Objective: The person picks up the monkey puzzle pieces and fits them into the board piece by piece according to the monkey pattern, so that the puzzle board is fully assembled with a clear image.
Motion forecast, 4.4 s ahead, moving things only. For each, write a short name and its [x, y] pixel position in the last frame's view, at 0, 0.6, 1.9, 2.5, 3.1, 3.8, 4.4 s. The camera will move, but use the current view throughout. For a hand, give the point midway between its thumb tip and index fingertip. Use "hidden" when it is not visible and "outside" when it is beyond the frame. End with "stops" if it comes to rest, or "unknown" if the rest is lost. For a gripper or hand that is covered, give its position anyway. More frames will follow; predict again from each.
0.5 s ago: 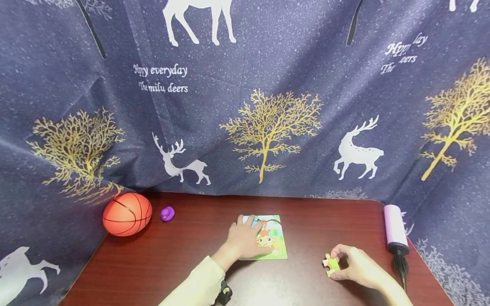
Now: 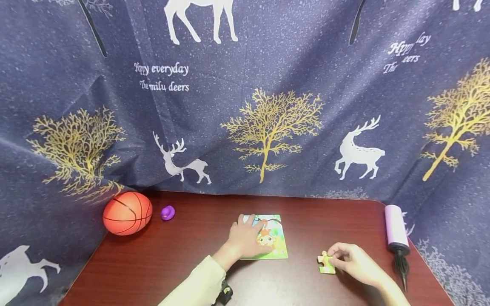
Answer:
yellow-green jigsaw puzzle piece: [327, 263] [287, 249] [280, 248] stops
left hand: [268, 236] [269, 236] [268, 235] [268, 234] [273, 262] [273, 266] [272, 267]
right hand: [329, 261] [291, 246] [278, 243] stops

